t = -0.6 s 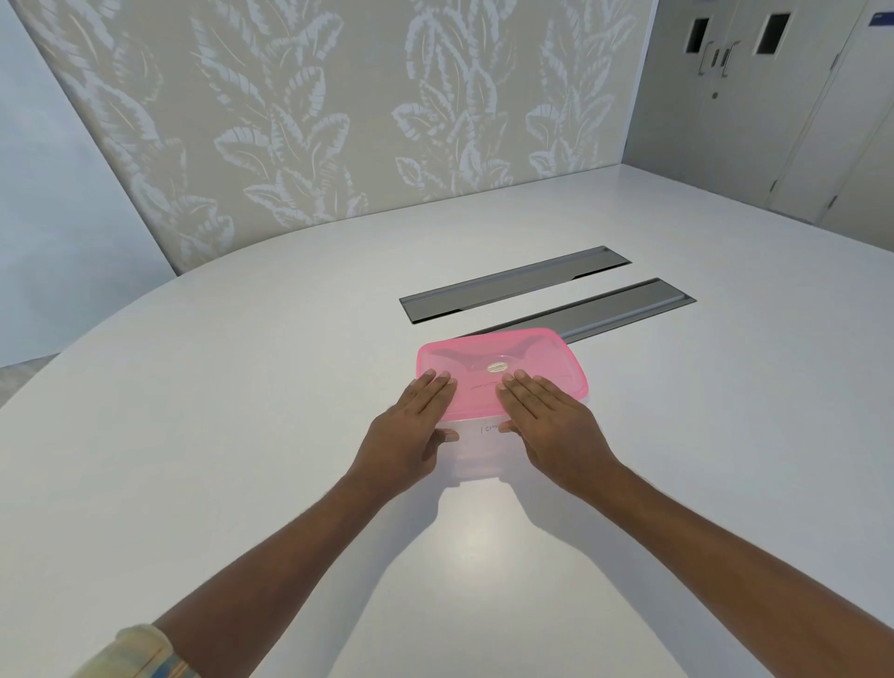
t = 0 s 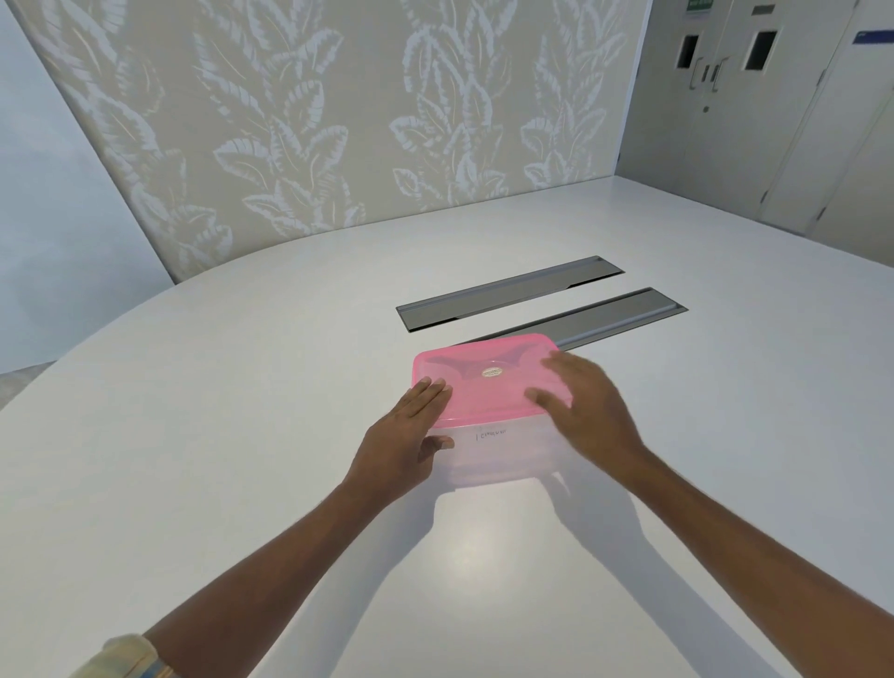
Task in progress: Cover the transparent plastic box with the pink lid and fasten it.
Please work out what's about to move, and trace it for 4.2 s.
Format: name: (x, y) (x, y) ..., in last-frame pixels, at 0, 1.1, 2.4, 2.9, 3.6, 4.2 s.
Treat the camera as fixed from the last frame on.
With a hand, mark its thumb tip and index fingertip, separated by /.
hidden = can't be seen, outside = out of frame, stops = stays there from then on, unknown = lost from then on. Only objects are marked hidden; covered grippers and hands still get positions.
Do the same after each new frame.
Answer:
left hand: (445, 437)/(444, 389) (429, 398)/(431, 396) (423, 334)/(418, 358) (423, 335)/(420, 357) (421, 337)/(419, 359) (418, 322)/(402, 337)
right hand: (531, 393)/(547, 363) (572, 376)/(577, 384) (510, 319)/(536, 342) (512, 317)/(539, 335) (511, 327)/(528, 350) (521, 307)/(548, 330)

